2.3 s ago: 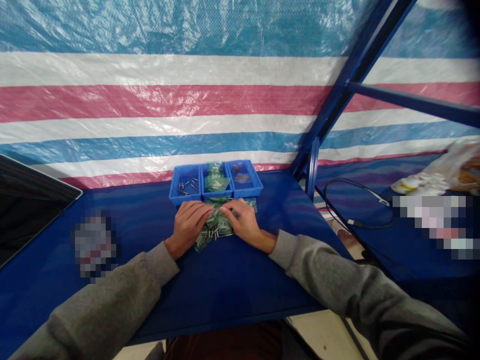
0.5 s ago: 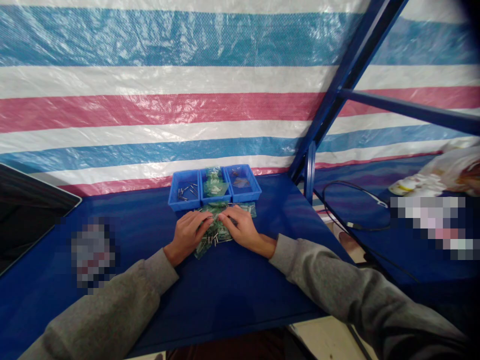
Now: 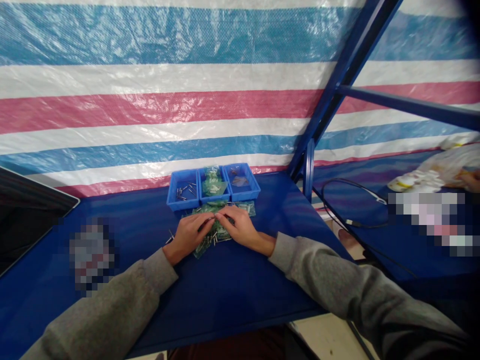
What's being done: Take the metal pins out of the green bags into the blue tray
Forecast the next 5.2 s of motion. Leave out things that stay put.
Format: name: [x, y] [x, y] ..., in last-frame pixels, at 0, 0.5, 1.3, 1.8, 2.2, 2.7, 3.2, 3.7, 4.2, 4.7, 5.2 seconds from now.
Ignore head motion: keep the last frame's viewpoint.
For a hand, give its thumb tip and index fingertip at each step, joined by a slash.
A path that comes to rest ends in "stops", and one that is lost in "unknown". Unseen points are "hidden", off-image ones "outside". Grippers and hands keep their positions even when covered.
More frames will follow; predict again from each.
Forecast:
left hand: [213, 224]/[215, 218] [212, 224]/[215, 218] [213, 224]/[215, 219] [213, 224]/[215, 219] [211, 223]/[213, 218] [212, 222]/[211, 219] [213, 226]/[205, 232] [217, 230]/[209, 237] stops

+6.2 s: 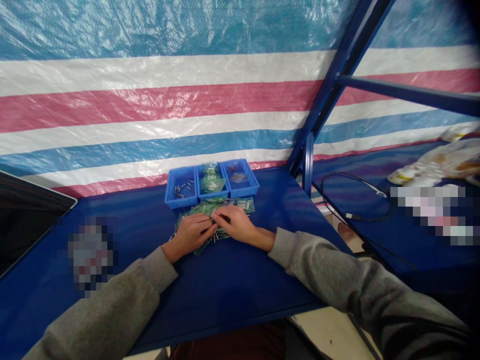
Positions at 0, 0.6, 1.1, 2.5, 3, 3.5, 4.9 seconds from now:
left hand: [216, 227]/[211, 233] [216, 228]/[213, 232] [216, 226]/[210, 231] [204, 216]/[204, 219] [206, 218]/[209, 214] [205, 221]/[208, 217] [183, 196]/[182, 196]
right hand: [214, 217]/[217, 224] [214, 217]/[218, 224] [215, 216]/[214, 219] [217, 215]/[213, 216] [219, 212]/[217, 214] [217, 215]/[216, 219] [218, 214]/[216, 218]

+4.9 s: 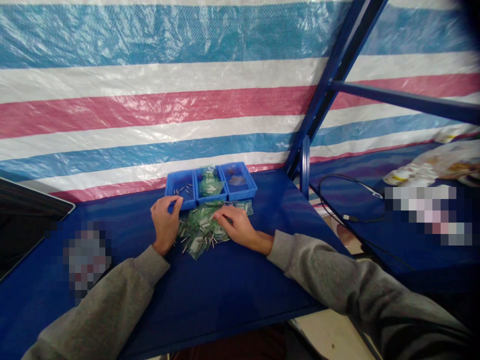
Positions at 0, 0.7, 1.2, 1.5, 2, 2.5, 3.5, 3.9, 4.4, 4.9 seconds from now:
left hand: [182, 200]/[181, 200] [176, 198]/[174, 198] [157, 188]/[154, 182] [172, 230]/[169, 223] [180, 242]/[180, 231] [186, 234]/[191, 223] [182, 226]/[185, 210] [205, 217]/[207, 205] [205, 218]/[208, 207] [207, 219]/[207, 212]
right hand: [217, 217]/[214, 221] [217, 217]/[214, 221] [214, 221]/[213, 223] [215, 221]/[214, 224] [214, 221]/[214, 224] [214, 221]/[214, 224] [215, 221]/[213, 223] [220, 212]/[214, 207] [216, 216]/[214, 220] [221, 214]/[219, 219]

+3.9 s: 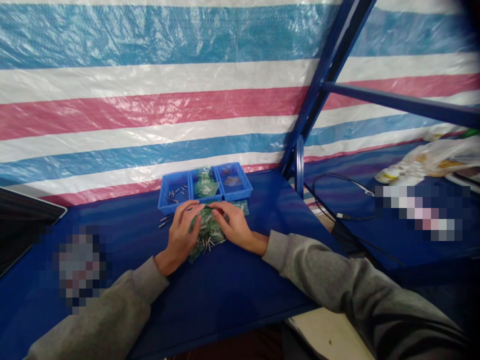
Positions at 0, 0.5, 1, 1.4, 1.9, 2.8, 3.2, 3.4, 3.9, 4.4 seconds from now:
left hand: [200, 218]/[202, 206] [200, 220]/[202, 209] [203, 221]/[202, 214] [200, 218]/[201, 216] [201, 217]/[201, 218] [204, 218]/[205, 219] [203, 217]/[204, 219] [203, 218]/[204, 218] [201, 217]/[202, 221] [202, 218]/[203, 217]
right hand: [215, 213]/[209, 208] [211, 218]/[209, 222] stops

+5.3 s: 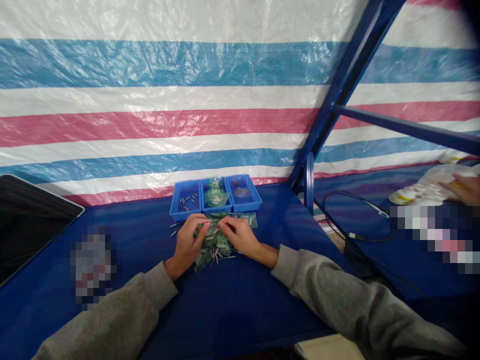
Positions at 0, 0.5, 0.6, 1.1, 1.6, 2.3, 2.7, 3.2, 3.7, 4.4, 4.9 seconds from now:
left hand: [208, 226]/[210, 225] [208, 227]/[210, 229] [208, 227]/[210, 228] [212, 228]/[211, 232] [216, 233]/[216, 231] [218, 235]/[218, 232] [215, 233]/[217, 230] [214, 231]/[218, 228] [215, 232]/[219, 227] stops

